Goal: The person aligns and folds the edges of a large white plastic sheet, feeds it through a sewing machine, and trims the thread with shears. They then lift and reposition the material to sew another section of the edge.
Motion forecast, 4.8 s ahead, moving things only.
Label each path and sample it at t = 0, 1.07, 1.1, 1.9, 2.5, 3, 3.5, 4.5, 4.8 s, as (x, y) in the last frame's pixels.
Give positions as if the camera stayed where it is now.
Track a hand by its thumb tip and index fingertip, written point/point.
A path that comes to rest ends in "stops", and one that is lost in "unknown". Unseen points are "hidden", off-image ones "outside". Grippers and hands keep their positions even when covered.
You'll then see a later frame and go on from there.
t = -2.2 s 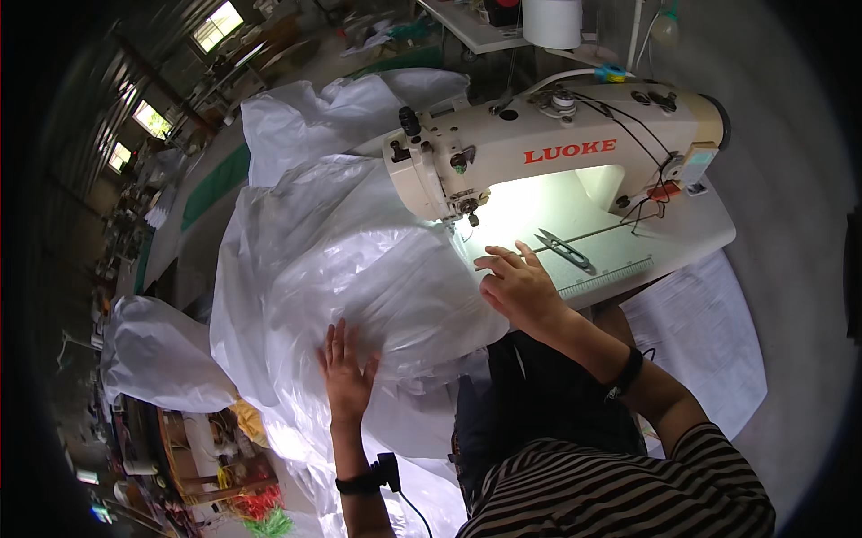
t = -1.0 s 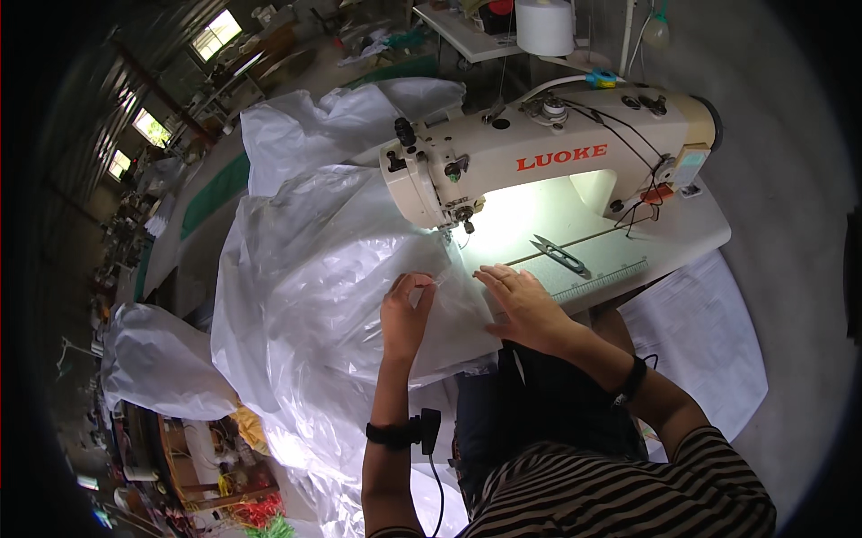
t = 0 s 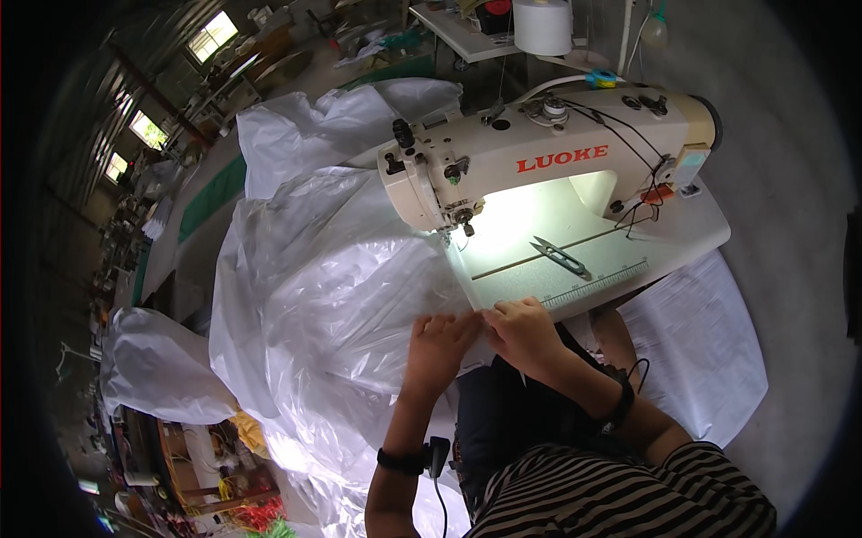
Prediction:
thread snips: (560, 258) (560, 258) (560, 258) (560, 258) (556, 248) (514, 268) (532, 260) (574, 243) (626, 139)
white plastic sheet with clear liner: (343, 301) (335, 305) (335, 304) (320, 304) (299, 294) (300, 322) (294, 263) (292, 283) (292, 280)
left hand: (461, 343)/(475, 323) (456, 326)/(462, 301) (456, 325)/(462, 300) (424, 274)/(436, 256) (411, 259)/(409, 238) (379, 288)/(377, 259) (387, 314)/(374, 289) (380, 337)/(372, 316) (384, 338)/(375, 316)
right hand: (492, 329)/(490, 323) (476, 298)/(474, 297) (477, 300)/(475, 298) (467, 286)/(462, 279) (551, 251)/(555, 243) (508, 279)/(507, 264) (439, 268)/(438, 260) (575, 236)/(578, 224) (611, 151)/(613, 130)

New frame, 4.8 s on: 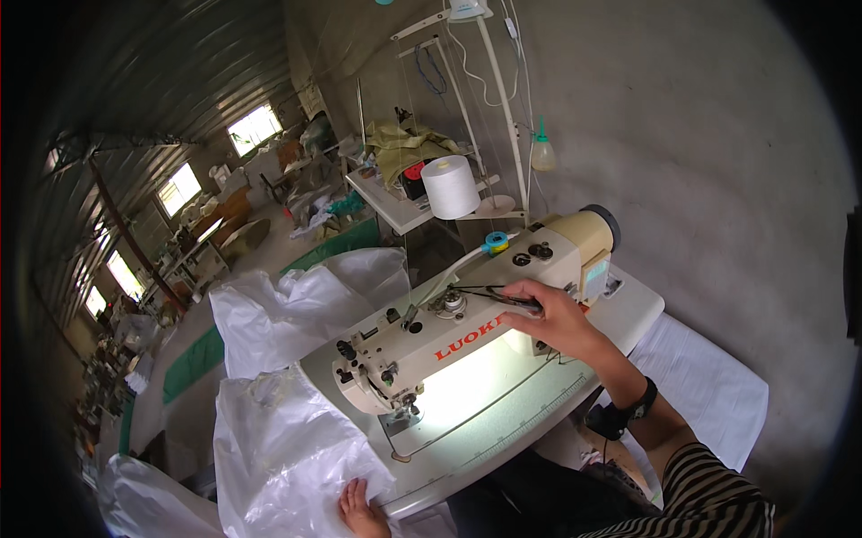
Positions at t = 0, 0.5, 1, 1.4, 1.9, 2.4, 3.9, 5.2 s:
thread snips: (516, 301) (476, 293) (479, 301) (508, 388) stops
white plastic sheet with clear liner: (287, 457) (286, 459) (286, 463) (288, 460) (292, 449) (295, 448) (273, 511) (317, 527)
left hand: (376, 496)/(364, 481) (376, 498)/(364, 480) (376, 499)/(365, 480) (376, 496)/(365, 479) (374, 496)/(362, 480) (374, 496)/(362, 480) outside outside
right hand: (507, 315)/(507, 294) (469, 306)/(473, 292) (474, 318)/(479, 304) (507, 399)/(512, 382) (572, 313)/(576, 299) (573, 291)/(575, 287) (199, 285)/(197, 283) (160, 167)/(164, 180)

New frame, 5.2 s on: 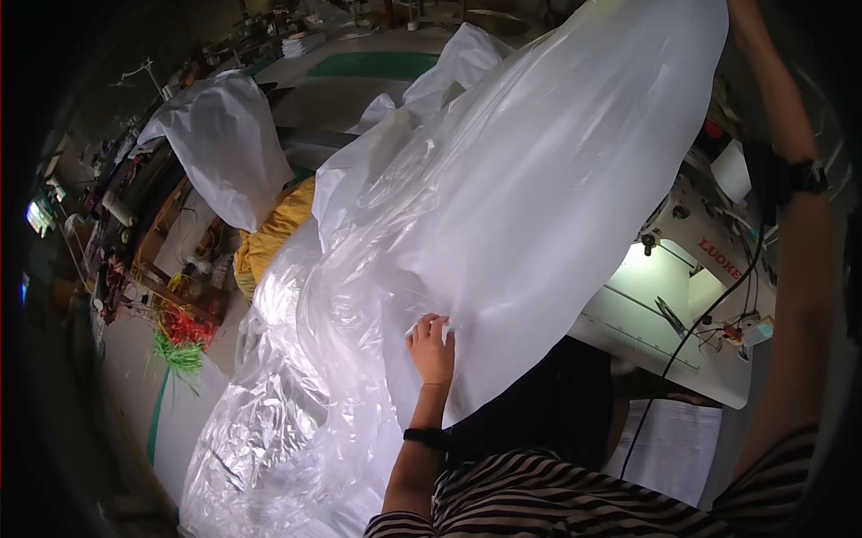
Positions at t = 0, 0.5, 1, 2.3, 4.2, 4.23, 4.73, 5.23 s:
white plastic sheet with clear liner: (492, 242) (483, 257) (258, 100) (490, 223) (650, 295) stops
white woven plastic sheet: (667, 451) (667, 451) (667, 451) (667, 451) (667, 451) (667, 451) (698, 480) (701, 472)
left hand: (451, 336)/(435, 314) (477, 416)/(474, 398) unknown

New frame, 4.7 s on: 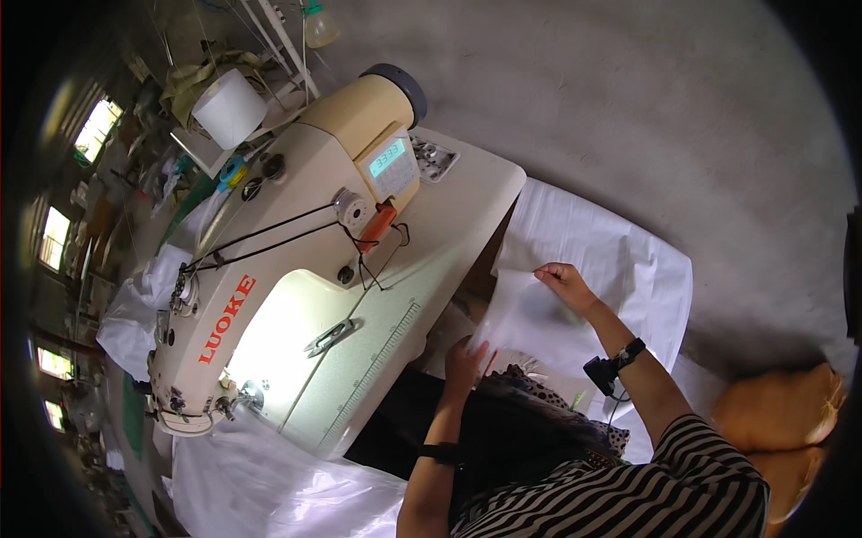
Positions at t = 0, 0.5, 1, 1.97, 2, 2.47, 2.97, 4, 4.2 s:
white woven plastic sheet: (599, 289) (588, 299) (605, 290) (601, 322) (605, 320) (584, 310) (572, 371) outside outside
left hand: (486, 342)/(476, 332) (483, 353)/(469, 346) (515, 328)/(509, 312) (496, 400)/(500, 375) (509, 383)/(501, 357) (516, 391)/(496, 368) (357, 410)/(326, 380) (203, 508)/(172, 496) (212, 526)/(184, 514)
right hand: (536, 277)/(534, 278) (528, 301)/(526, 302) (601, 306)/(602, 305) (639, 277)/(648, 264) (638, 279)/(639, 269) (599, 342)/(592, 319) (759, 254)/(762, 234) (289, 472)/(278, 461) (343, 533)/(332, 516)

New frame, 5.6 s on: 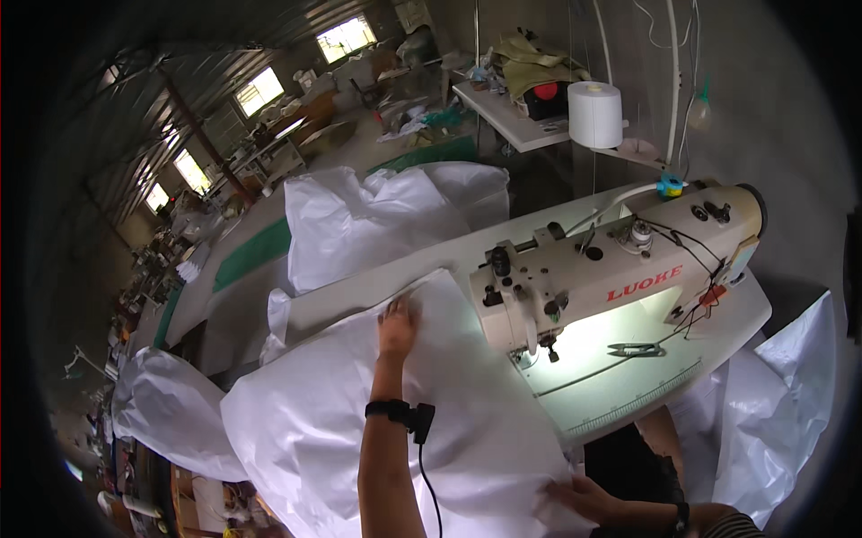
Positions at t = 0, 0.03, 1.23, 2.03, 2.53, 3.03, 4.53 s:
white plastic sheet with clear liner: (608, 410) (608, 410) (608, 410) hidden hidden outside outside
white woven plastic sheet: (384, 424) (387, 419) (410, 444) (429, 483) (435, 481) (441, 478) (429, 476)
left hand: (408, 311)/(399, 293) (413, 309)/(403, 293) (426, 318)/(423, 314) (496, 382)/(494, 378) (507, 389)/(509, 384) (541, 372)/(549, 361) (526, 401)/(522, 371)
right hand: (547, 492)/(535, 493) (552, 490)/(541, 491) (567, 471)/(577, 453) (571, 475)/(569, 478) (554, 481)/(543, 476) (578, 459)/(578, 428) (545, 442)/(541, 410)

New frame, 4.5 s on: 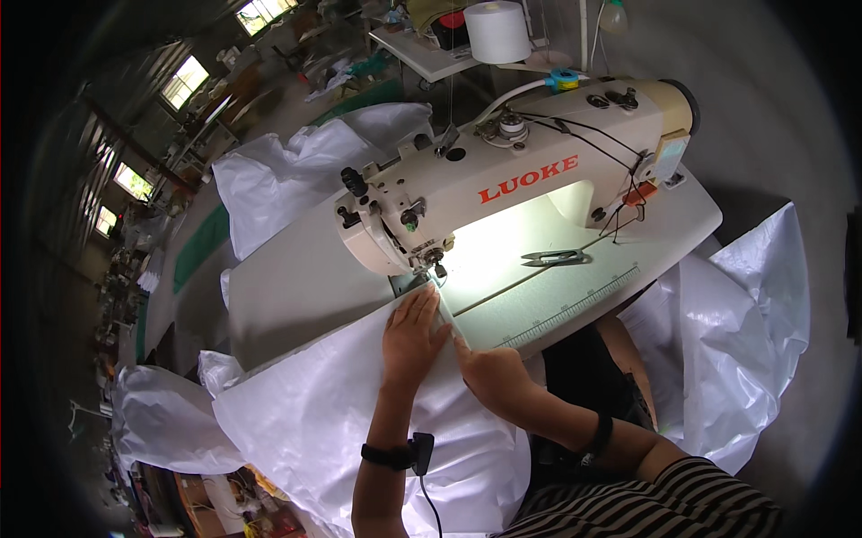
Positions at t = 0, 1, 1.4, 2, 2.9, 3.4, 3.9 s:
white plastic sheet with clear liner: (303, 514) (320, 530) (317, 534) (304, 528) outside outside outside
left hand: (447, 326)/(436, 295) (446, 313)/(436, 285) (446, 312)/(437, 284) (450, 322)/(446, 298) (495, 423)/(492, 406) (479, 506)/(461, 495) (472, 509)/(468, 506)
right hand: (474, 367)/(463, 334) (462, 314)/(464, 310) (446, 260)/(456, 268) (450, 262)/(454, 265) (514, 368)/(516, 358) (519, 480)/(504, 464) (516, 525)/(490, 519)

